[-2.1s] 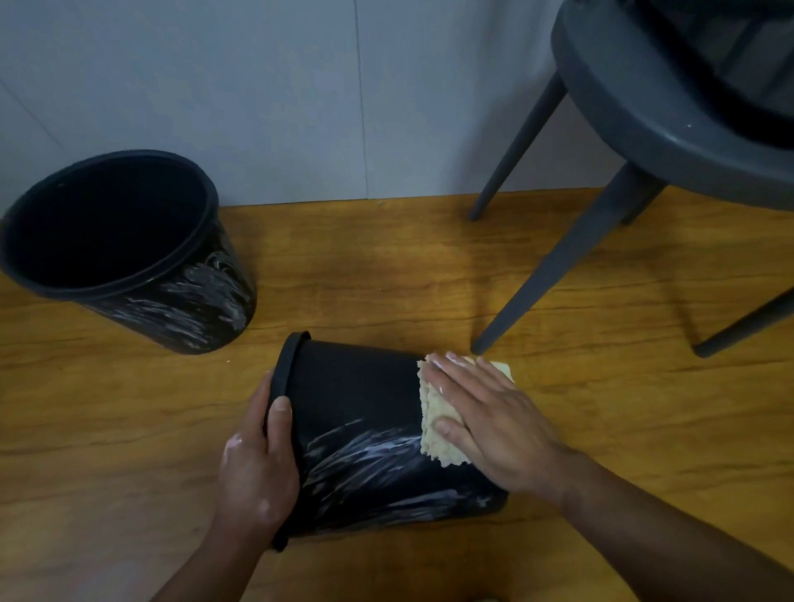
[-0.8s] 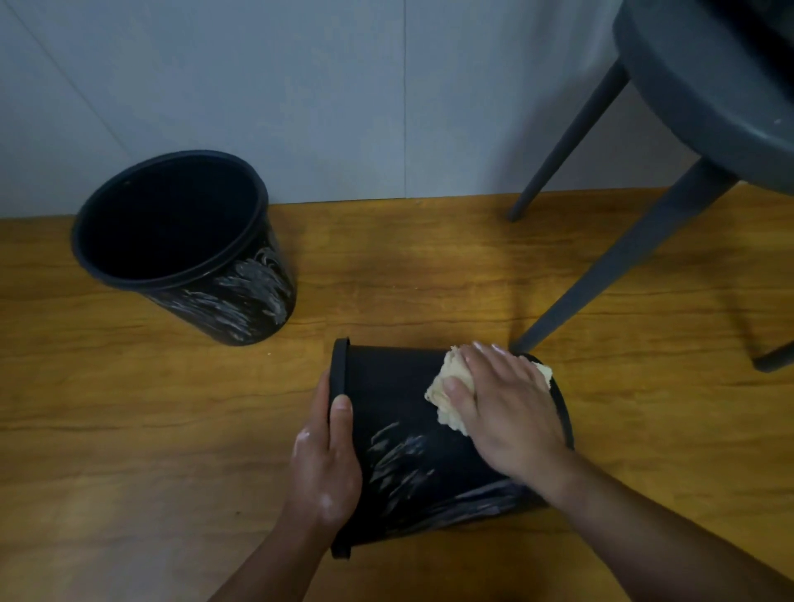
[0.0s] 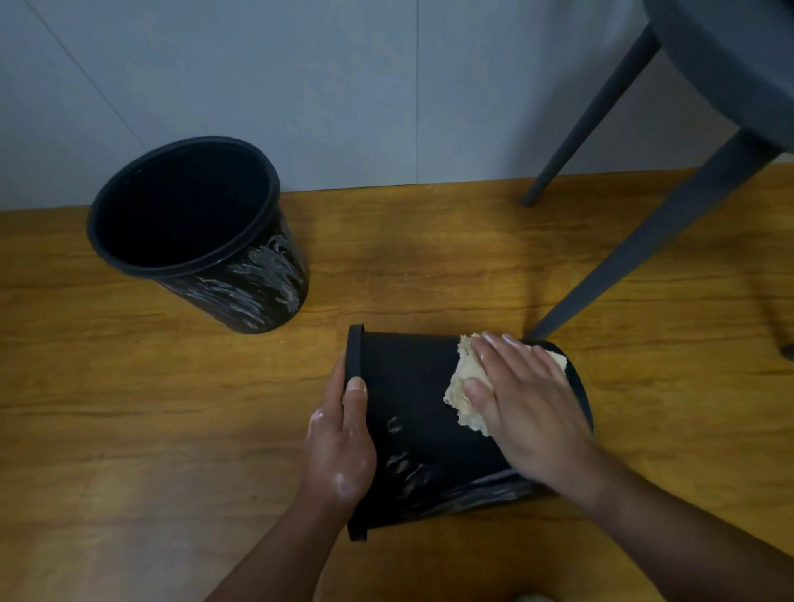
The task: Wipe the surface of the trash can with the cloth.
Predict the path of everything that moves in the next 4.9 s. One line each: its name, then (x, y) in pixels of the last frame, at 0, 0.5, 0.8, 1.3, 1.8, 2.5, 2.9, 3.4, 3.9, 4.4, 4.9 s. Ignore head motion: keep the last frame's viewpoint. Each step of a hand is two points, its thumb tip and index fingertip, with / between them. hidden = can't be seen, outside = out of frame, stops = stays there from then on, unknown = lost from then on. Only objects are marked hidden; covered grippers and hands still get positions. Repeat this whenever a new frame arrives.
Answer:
black trash can with deer print: (459, 425) (459, 423) (458, 424) (461, 420) (457, 408) (453, 411) (451, 412) (450, 414) (452, 412) (450, 421) (453, 412)
pale yellow cloth: (494, 382) (445, 381) (421, 394) (519, 379) (449, 360) (525, 376) (410, 380) (413, 387) (520, 379) (435, 408) (505, 354)
left hand: (352, 374)/(355, 340) (351, 373)/(360, 344) (350, 373)/(358, 342) (357, 378)/(358, 342) (358, 388)/(350, 349) (351, 381)/(349, 347) (346, 378)/(344, 349) (348, 378)/(344, 347) (353, 371)/(360, 338) (349, 351)/(375, 347) (354, 375)/(343, 338)
right hand: (472, 379)/(477, 344) (415, 386)/(420, 343) (382, 413)/(392, 356) (496, 376)/(501, 340) (420, 355)/(430, 321) (502, 377)/(505, 340) (369, 398)/(380, 344) (373, 412)/(386, 350) (499, 384)/(500, 341) (408, 429)/(416, 365) (491, 343)/(488, 317)

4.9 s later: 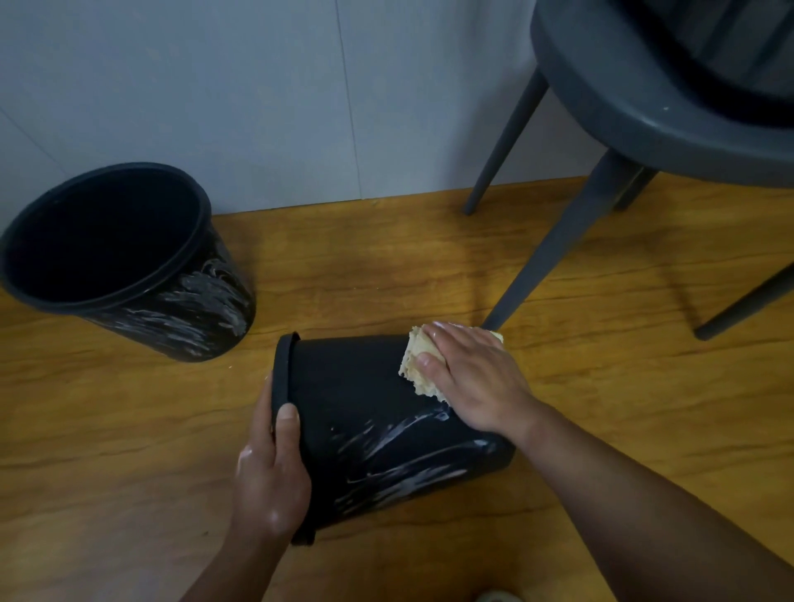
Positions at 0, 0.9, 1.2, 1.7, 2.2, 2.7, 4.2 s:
pale yellow cloth: (442, 360) (441, 388) (445, 383) (339, 402) (393, 357) (380, 411) (437, 365)
left hand: (285, 396)/(277, 359) (281, 397)/(279, 367) (282, 388)/(280, 357) (277, 380)/(284, 358) (273, 393)/(277, 364) (278, 379)/(284, 356) (270, 404)/(268, 372)
right hand: (425, 351)/(426, 326) (414, 394)/(432, 356) (423, 383)/(436, 346) (304, 436)/(305, 376) (366, 347)/(374, 331) (357, 439)/(354, 378) (417, 371)/(418, 332)

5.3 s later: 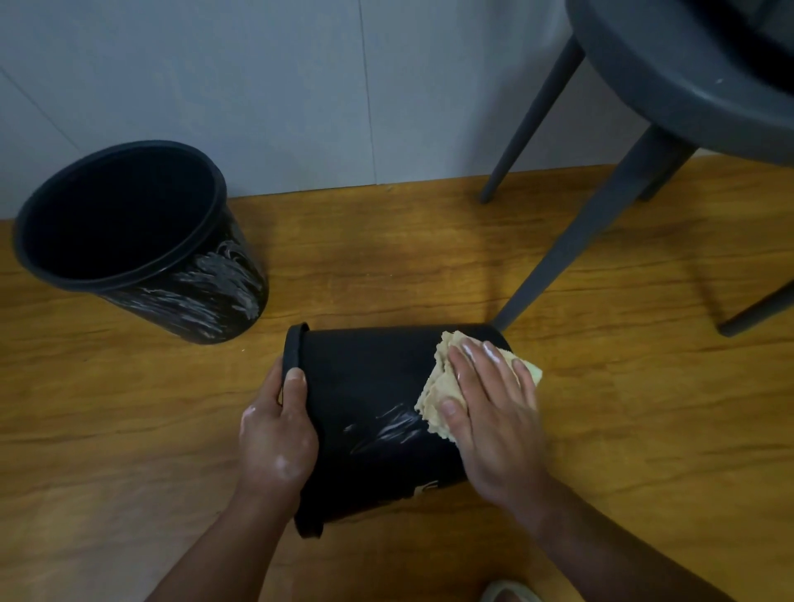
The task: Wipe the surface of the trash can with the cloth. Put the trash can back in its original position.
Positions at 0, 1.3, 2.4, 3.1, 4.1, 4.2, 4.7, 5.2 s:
black trash can with deer print: (399, 416) (399, 401) (397, 401) (398, 400) (374, 357) (354, 321) (327, 209) (339, 199)
pale yellow cloth: (469, 385) (399, 357) (355, 401) (478, 370) (469, 368) (451, 343) (412, 279) (417, 270)
left hand: (291, 364)/(306, 343) (288, 371)/(284, 340) (291, 364)/(299, 342) (291, 354)/(299, 330) (316, 347)/(301, 291) (312, 310)/(300, 251) (341, 225)/(364, 171) (355, 234)/(374, 185)
right hand: (452, 393)/(454, 349) (372, 363)/(373, 325) (332, 439)/(330, 376) (462, 389)/(457, 334) (488, 346)/(455, 318) (466, 324)/(433, 300) (433, 266)/(410, 227) (436, 258)/(419, 219)

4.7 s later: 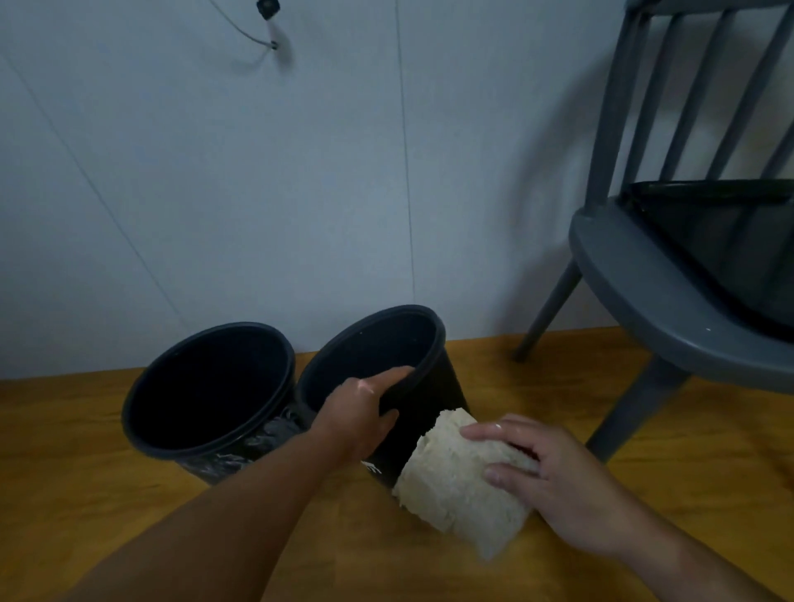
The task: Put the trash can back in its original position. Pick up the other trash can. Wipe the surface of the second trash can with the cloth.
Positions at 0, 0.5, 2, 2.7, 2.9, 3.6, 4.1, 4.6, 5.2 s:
black trash can with deer print: (382, 391) (391, 376) (392, 382) stops
black trash can with white smears: (217, 403) (217, 403) (293, 516) outside outside outside outside outside outside
pale yellow cloth: (464, 482) (468, 470) (513, 586) (582, 555) (504, 514) outside outside outside outside
left hand: (394, 408)/(416, 364) (404, 409)/(422, 368) (329, 542)/(342, 532) outside outside outside outside/(359, 571) outside/(352, 573) outside/(344, 593)
right hand: (483, 467)/(461, 432) (485, 458)/(467, 420) (527, 562)/(506, 516) (592, 547)/(562, 507) (545, 595)/(493, 536) outside/(461, 565) outside/(431, 560) outside/(426, 553) outside/(403, 578)

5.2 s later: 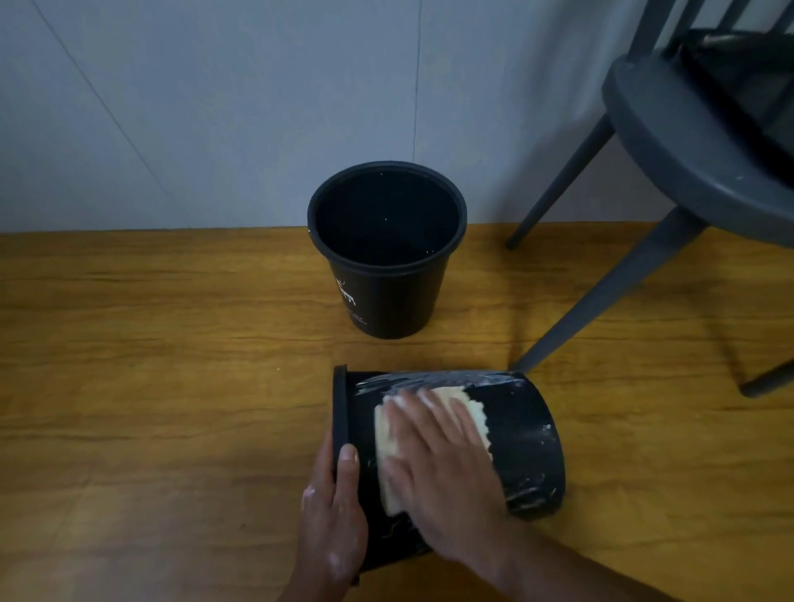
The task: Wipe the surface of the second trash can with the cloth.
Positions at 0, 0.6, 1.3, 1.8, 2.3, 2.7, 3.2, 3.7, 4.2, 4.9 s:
black trash can with white smears: (440, 464) (441, 462) (441, 466) (439, 465) (441, 467) (440, 458) (440, 447) (433, 460) (439, 456) (439, 445)
pale yellow cloth: (427, 444) (419, 435) (468, 441) (518, 434) (444, 472) (523, 419) (453, 415) (498, 424) (453, 446) (503, 400)
left hand: (347, 439)/(342, 413) (346, 441)/(348, 408) (346, 437)/(345, 405) (349, 432)/(355, 404) (346, 423)/(359, 404) (344, 414)/(360, 396) (347, 419)/(362, 396) (341, 416)/(355, 392) (342, 408)/(357, 391) (348, 423)/(341, 392)
right hand: (390, 454)/(394, 404) (377, 438)/(383, 395) (429, 438)/(434, 398) (487, 433)/(492, 388) (407, 492)/(408, 426) (506, 413)/(510, 376) (419, 415)/(423, 370) (472, 430)/(469, 388) (419, 459)/(422, 400) (474, 390)/(477, 361)

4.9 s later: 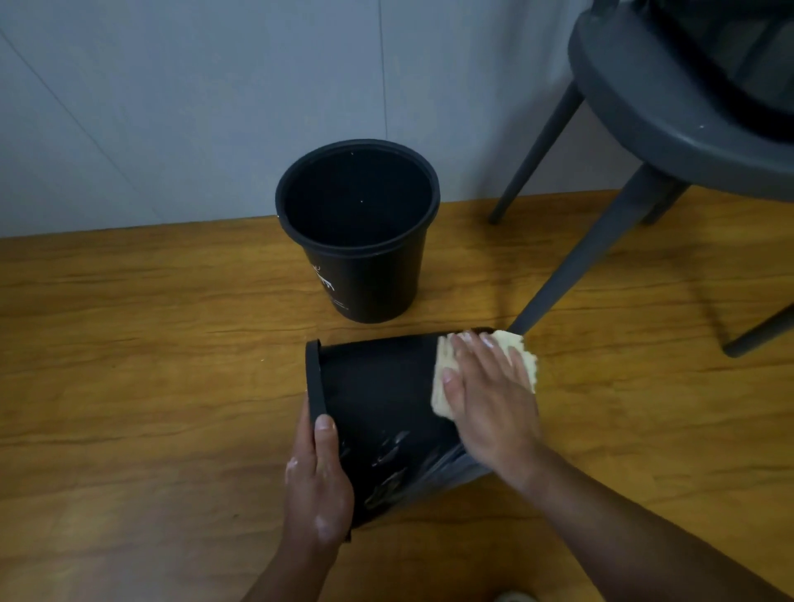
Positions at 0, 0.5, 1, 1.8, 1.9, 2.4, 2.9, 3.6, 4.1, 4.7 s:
pale yellow cloth: (481, 374) (486, 377) (375, 387) (481, 380) (424, 406) (475, 369) (440, 364) (482, 378) (391, 417) (488, 387)
left hand: (318, 406)/(316, 376) (313, 401)/(328, 375) (312, 396)/(336, 383) (314, 392)/(335, 375) (314, 395)/(341, 385) (312, 388)/(333, 374) (317, 412)/(308, 380) (313, 404)/(330, 380) (311, 401)/(339, 395) (301, 383)/(319, 366)
right hand: (451, 366)/(456, 338) (462, 372)/(464, 342) (334, 394)/(343, 356) (448, 378)/(455, 347) (389, 418)/(393, 367) (450, 366)/(452, 340) (407, 359)/(411, 328) (460, 380)/(457, 345) (365, 435)/(362, 380) (469, 384)/(469, 349)

